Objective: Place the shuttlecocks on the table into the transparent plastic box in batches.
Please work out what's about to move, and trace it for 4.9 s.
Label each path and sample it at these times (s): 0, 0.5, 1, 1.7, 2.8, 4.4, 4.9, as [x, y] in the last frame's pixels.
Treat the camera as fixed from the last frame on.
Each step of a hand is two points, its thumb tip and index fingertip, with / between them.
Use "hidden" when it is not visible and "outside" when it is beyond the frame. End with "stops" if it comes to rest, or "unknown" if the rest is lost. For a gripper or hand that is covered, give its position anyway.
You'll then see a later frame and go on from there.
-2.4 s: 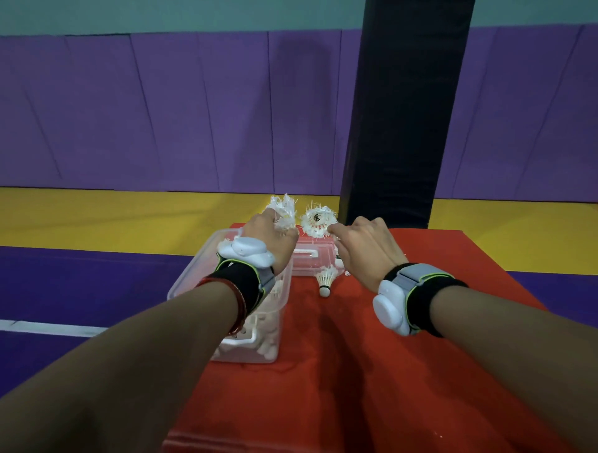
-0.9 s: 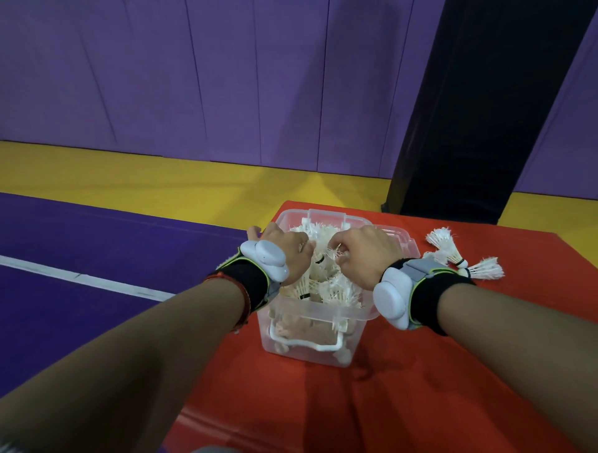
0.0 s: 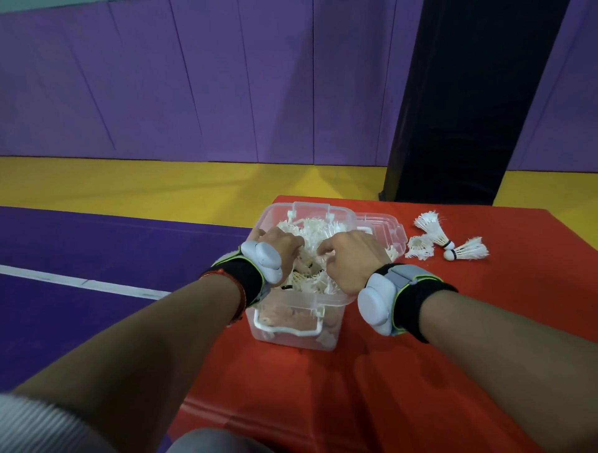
bunch of white shuttlecocks: [418, 248] [418, 248] [418, 248] [418, 248] [418, 248] [458, 231] [465, 235]
bunch of white shuttlecocks: [467, 250] [467, 250] [467, 250] [467, 250] [467, 250] [435, 228] [443, 237]
left hand: [289, 247]/[293, 254] [299, 246]/[305, 233] [296, 257]/[291, 266] [338, 217]/[340, 207] [390, 253]/[393, 233] [411, 242]/[405, 235] [413, 241]/[409, 241]
right hand: [332, 257]/[318, 247] [326, 262]/[317, 253] [331, 271]/[320, 265] [397, 239]/[385, 222] [483, 261]/[486, 243] [440, 235]/[442, 230] unknown

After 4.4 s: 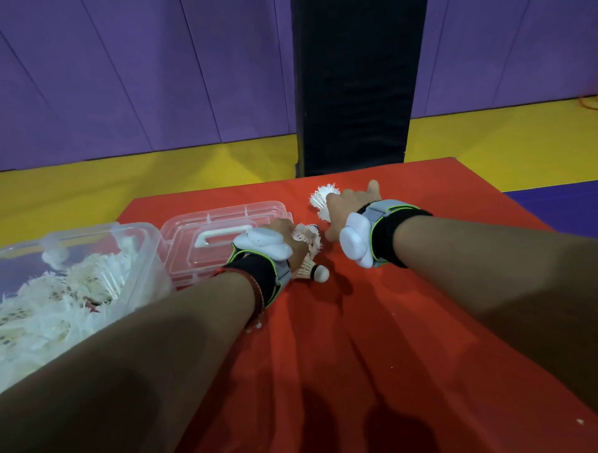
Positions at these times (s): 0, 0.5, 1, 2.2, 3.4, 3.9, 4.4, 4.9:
bunch of white shuttlecocks: [308, 254] [313, 260] [323, 263] [106, 240] outside outside hidden hidden
bunch of white shuttlecocks: [327, 214] [337, 225] [348, 236] [194, 189] outside outside outside [22, 387]
left hand: [299, 241]/[292, 229] [299, 241]/[296, 239] [312, 244]/[308, 244] [49, 199]/[81, 206] outside outside outside outside

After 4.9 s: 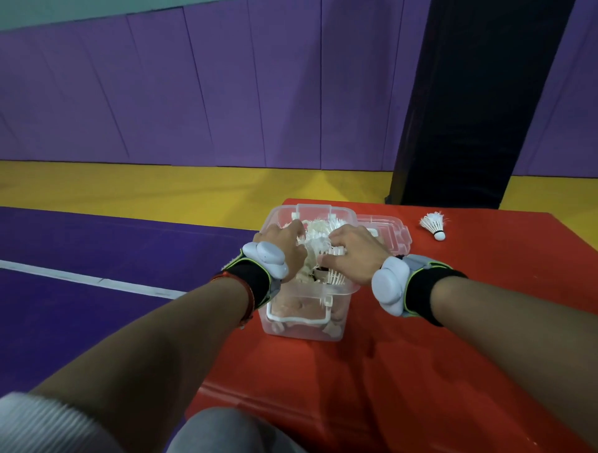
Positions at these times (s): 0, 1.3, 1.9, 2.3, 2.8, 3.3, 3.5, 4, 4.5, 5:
left hand: [300, 246]/[300, 238] [315, 263]/[309, 246] [314, 257]/[307, 249] [313, 267]/[304, 270] [313, 266]/[314, 253] [326, 218]/[340, 221] [354, 214]/[364, 215] [413, 228]/[421, 224] [438, 237]/[445, 237] [449, 225]/[435, 221]
right hand: [319, 256]/[332, 257] [329, 266]/[335, 245] [335, 275]/[333, 267] [343, 275]/[350, 272] [335, 271]/[328, 273] [375, 222]/[364, 225] [408, 220]/[395, 216] [472, 239]/[458, 232] [481, 250]/[469, 240] [462, 227]/[463, 226]

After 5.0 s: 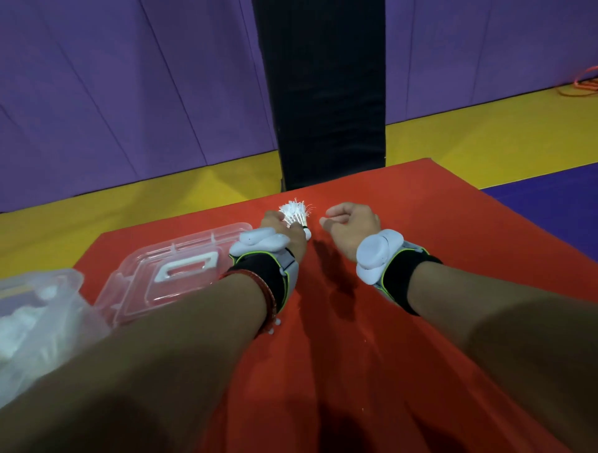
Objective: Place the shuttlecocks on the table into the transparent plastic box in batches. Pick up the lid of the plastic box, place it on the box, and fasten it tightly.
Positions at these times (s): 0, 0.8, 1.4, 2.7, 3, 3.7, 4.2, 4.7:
white feather shuttlecock: [296, 216] [297, 227] [281, 224] outside outside outside outside outside
left hand: [302, 222]/[287, 219] [299, 237]/[296, 236] [265, 253]/[264, 237] outside outside outside outside outside
right hand: [322, 218]/[325, 215] [303, 233]/[312, 230] [280, 209]/[315, 192] outside outside outside [151, 257]/[136, 259] [189, 319]/[189, 307]

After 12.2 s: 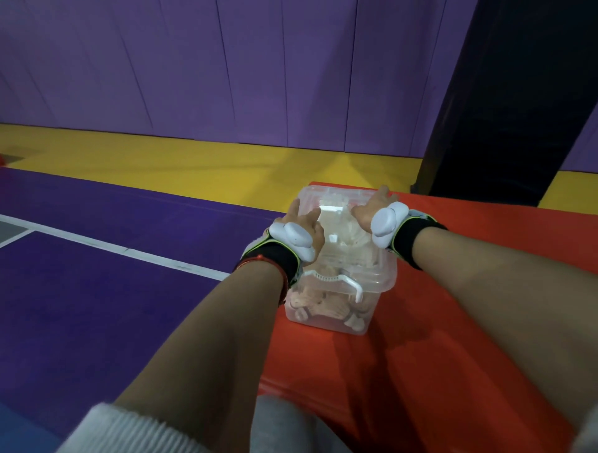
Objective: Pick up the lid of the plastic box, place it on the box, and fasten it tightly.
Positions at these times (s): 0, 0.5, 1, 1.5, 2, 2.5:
transparent plastic box: [336, 269] [346, 277] [375, 310] [376, 311] [371, 307] [369, 307]
transparent lid with white handle: [342, 234] [354, 242] [372, 267] [372, 272] [369, 270] [365, 271]
left hand: [318, 224]/[320, 206] [330, 221]/[340, 207] [378, 240]/[375, 237] [400, 249]/[379, 243] stops
right hand: [360, 200]/[382, 194] [389, 218]/[424, 213] [433, 266]/[483, 267] [467, 258]/[464, 275] [443, 252]/[455, 265] [443, 252]/[451, 270]

